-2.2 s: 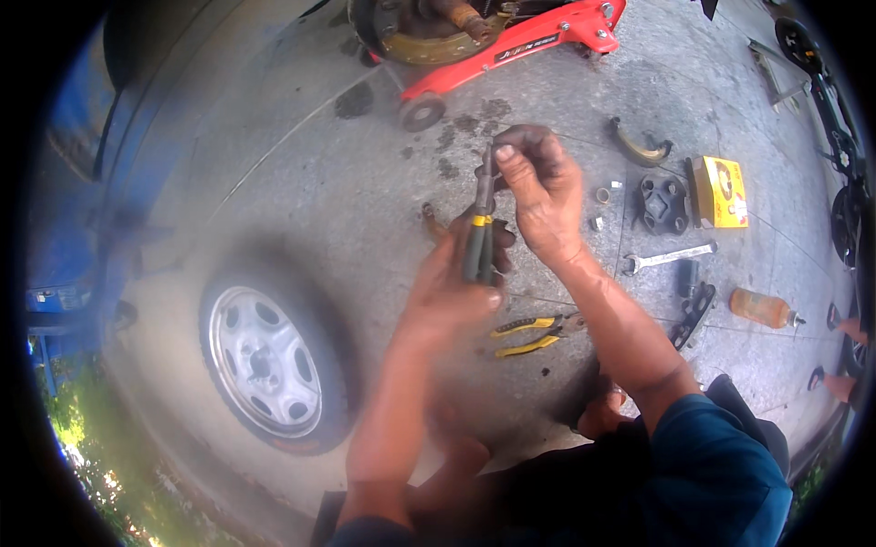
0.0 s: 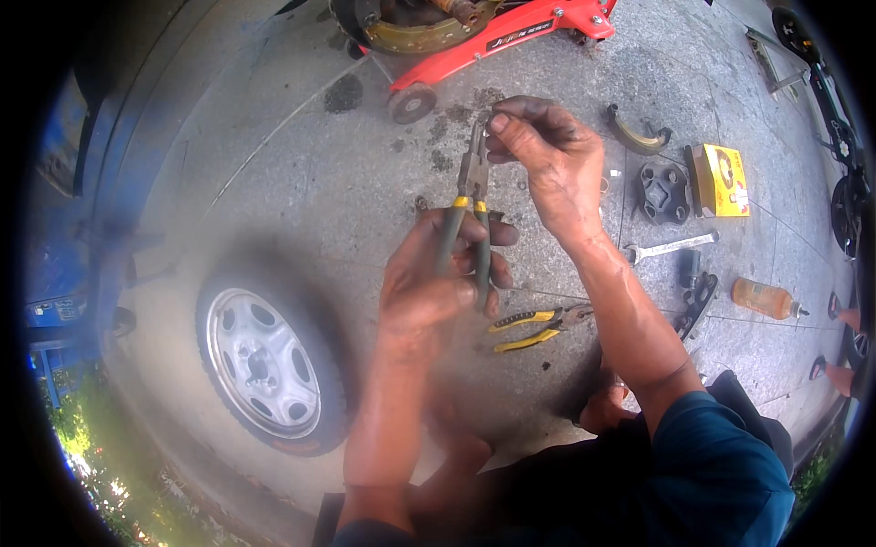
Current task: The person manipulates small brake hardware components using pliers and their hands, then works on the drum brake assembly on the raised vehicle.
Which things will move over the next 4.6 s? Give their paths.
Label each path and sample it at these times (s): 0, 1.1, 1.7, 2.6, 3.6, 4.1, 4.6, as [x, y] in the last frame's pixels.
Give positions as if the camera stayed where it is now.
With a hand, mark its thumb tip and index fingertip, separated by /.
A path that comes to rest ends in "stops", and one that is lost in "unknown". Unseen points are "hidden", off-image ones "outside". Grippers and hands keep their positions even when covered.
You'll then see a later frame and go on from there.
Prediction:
gray-green circlip pliers with yellow collars: [471, 204] [472, 203] [476, 202] [472, 200] [468, 189] [461, 189] [458, 193]
small dark metal retaining clip: [486, 123] [481, 128] [480, 123] [471, 120] [470, 110] [462, 111] [459, 115]
left hand: [468, 290]/[482, 222] [494, 287]/[482, 216] [503, 289]/[494, 221] [486, 278]/[484, 224] [473, 265]/[468, 215] [468, 261]/[462, 214] [466, 266]/[447, 209]
right hand: [500, 119]/[499, 116] [494, 132]/[493, 124] [494, 128]/[494, 126] [488, 123]/[487, 122] [486, 115]/[485, 112] [477, 112]/[478, 108] [472, 119]/[469, 113]

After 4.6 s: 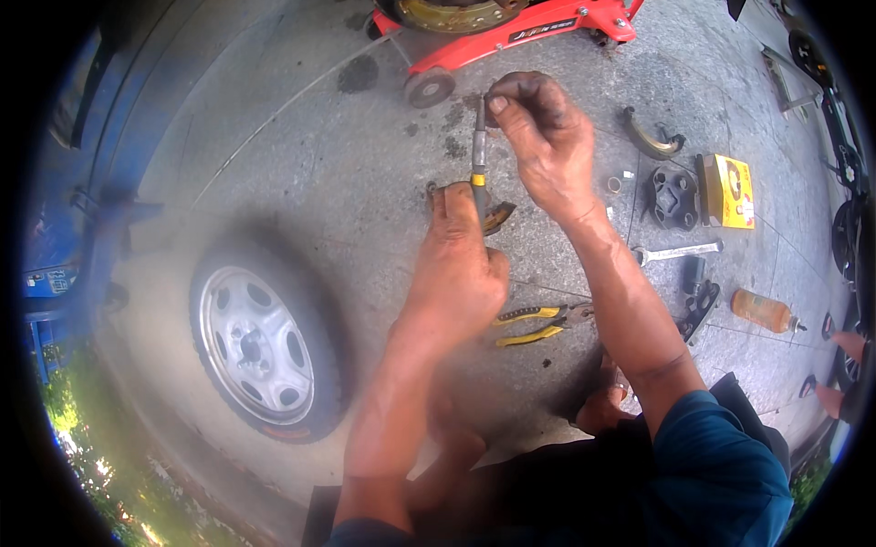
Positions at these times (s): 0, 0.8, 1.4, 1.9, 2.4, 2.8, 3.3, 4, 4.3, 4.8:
gray-green circlip pliers with yellow collars: [478, 178] [400, 42] [416, 16] [451, 13] outside [487, 82] [421, 241] [433, 235] [440, 230] [460, 226]
small dark metal retaining clip: [486, 98] outside hidden hidden hidden hidden hidden hidden hidden hidden
left hand: [481, 253]/[464, 194] [438, 106]/[434, 64] [472, 70]/[466, 49] [525, 57]/[483, 28] [530, 30]/[491, 4] [539, 121]/[511, 78] [432, 273]/[416, 248] [456, 263]/[450, 248] [463, 263]/[455, 246] [476, 258]/[471, 242]
right hand: [498, 104]/[496, 98] outside/[433, 3] outside outside outside outside [604, 225]/[604, 218] [534, 183]/[537, 174] [538, 178]/[537, 171] [534, 192]/[535, 182]

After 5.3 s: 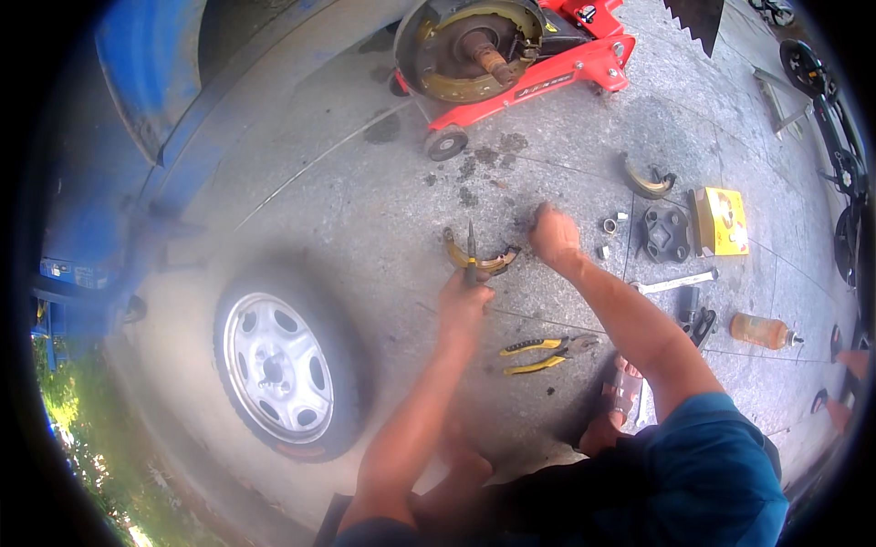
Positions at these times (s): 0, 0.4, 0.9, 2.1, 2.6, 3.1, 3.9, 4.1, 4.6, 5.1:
gray-green circlip pliers with yellow collars: [472, 260] [458, 248] [454, 229] [482, 239] [501, 246] [503, 243] stops
small dark metal retaining clip: hidden [514, 240] [486, 242] [516, 189] [515, 178] stops
left hand: [488, 293]/[485, 279] [479, 278]/[475, 268] [476, 256]/[472, 247] [512, 304]/[490, 236] [504, 314]/[511, 268] [502, 310]/[513, 267] [507, 302]/[509, 260] [511, 302]/[509, 258] stops
right hand: [535, 228]/[542, 218] [522, 239]/[519, 231] [486, 248]/[480, 228] [528, 189]/[521, 189] [531, 179]/[522, 176] [529, 180]/[521, 176] [525, 186]/[520, 178] stops

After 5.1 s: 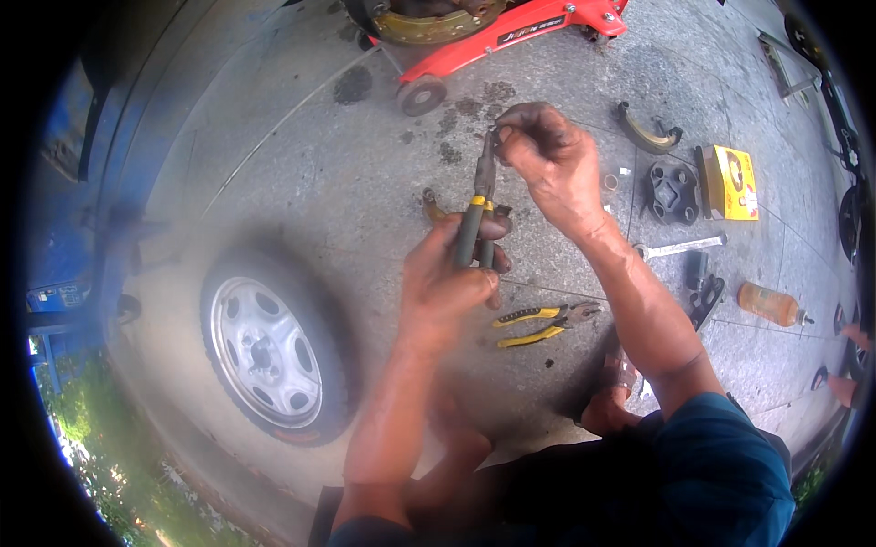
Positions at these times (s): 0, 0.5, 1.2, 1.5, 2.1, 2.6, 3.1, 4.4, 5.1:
gray-green circlip pliers with yellow collars: [482, 201] [481, 201] [402, 92] [385, 62] [412, 51] [391, 50] [402, 156] [393, 47] [391, 51]
small dark metal retaining clip: [495, 131] [495, 132] [398, 37] [382, 23] [388, 21] [386, 17] [383, 24] hidden hidden
left hand: [502, 277]/[496, 228] [500, 278]/[497, 227] [440, 161]/[440, 120] [434, 118]/[428, 86] [470, 93]/[469, 76] [430, 99]/[427, 53] [434, 198]/[430, 161] [469, 88]/[484, 81] [454, 91]/[447, 69]
right hand: [509, 138]/[503, 126] [510, 138]/[504, 127] [414, 33]/[413, 35] [392, 22]/[397, 30] [390, 18]/[396, 23] [396, 18]/[402, 20] [391, 20]/[400, 22] [394, 16]/[400, 14] [393, 14]/[416, 3]

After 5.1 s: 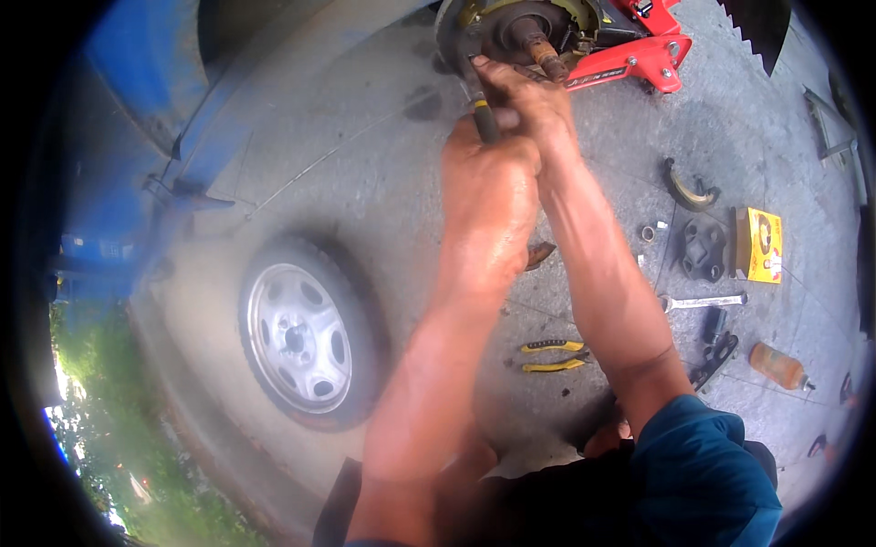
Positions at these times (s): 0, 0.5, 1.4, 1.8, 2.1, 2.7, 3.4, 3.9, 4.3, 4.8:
gray-green circlip pliers with yellow collars: [480, 104] [480, 115] [462, 126] [454, 112] [453, 124] [483, 236] [479, 264] [505, 268] [491, 283] [494, 276]
small dark metal retaining clip: hidden hidden hidden hidden hidden [495, 173] [502, 203] [527, 205] [508, 226] [510, 207]
left hand: [530, 153]/[525, 128] [509, 168]/[491, 145] [476, 194]/[474, 171] [465, 181]/[476, 160] [462, 195]/[471, 164] [498, 291]/[494, 271] [467, 320]/[486, 297] [477, 306]/[484, 312] [490, 318]/[498, 303] [476, 308]/[484, 301]
right hand: [481, 62]/[498, 50] [478, 62]/[483, 64] [472, 60]/[487, 50] [471, 59]/[488, 50] [475, 66]/[475, 78] [506, 172]/[506, 166] [510, 205]/[511, 196] [533, 204]/[536, 198] [521, 227]/[522, 217] [517, 208]/[516, 204]

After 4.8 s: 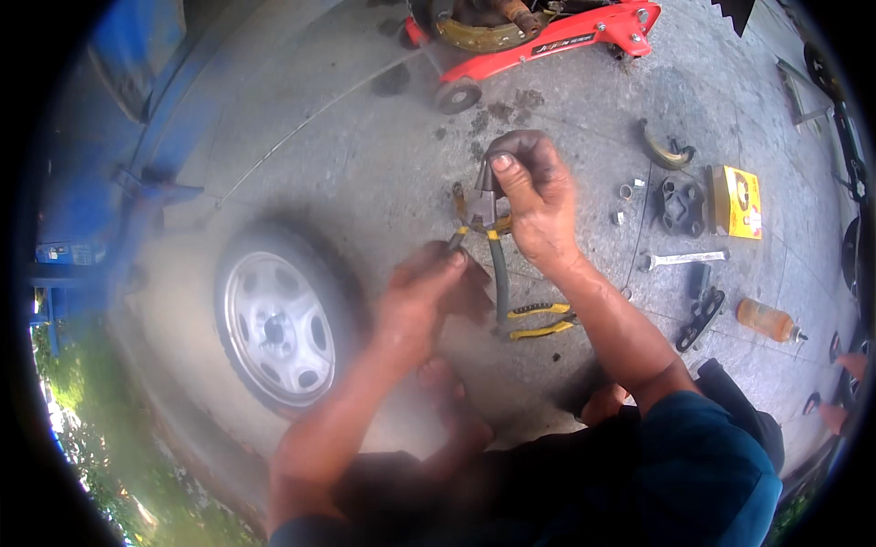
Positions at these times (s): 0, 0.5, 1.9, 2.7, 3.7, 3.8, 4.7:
gray-green circlip pliers with yellow collars: [478, 232] [469, 229] [434, 271] [403, 274] [424, 268] [412, 269] [451, 246]
small dark metal retaining clip: [490, 159] [491, 154] [482, 200] hidden [463, 191] [465, 190] [485, 173]
left hand: [462, 264]/[469, 260] [474, 284]/[443, 228] [418, 326]/[429, 284] [392, 343]/[407, 278] [410, 338]/[416, 292] [417, 354]/[424, 313] [455, 334]/[453, 262]
right hand: [498, 159]/[497, 156] [495, 154]/[497, 157] [490, 178]/[472, 210] [474, 191]/[464, 197] [480, 208]/[486, 202] [485, 196]/[489, 188] [498, 171]/[491, 164]

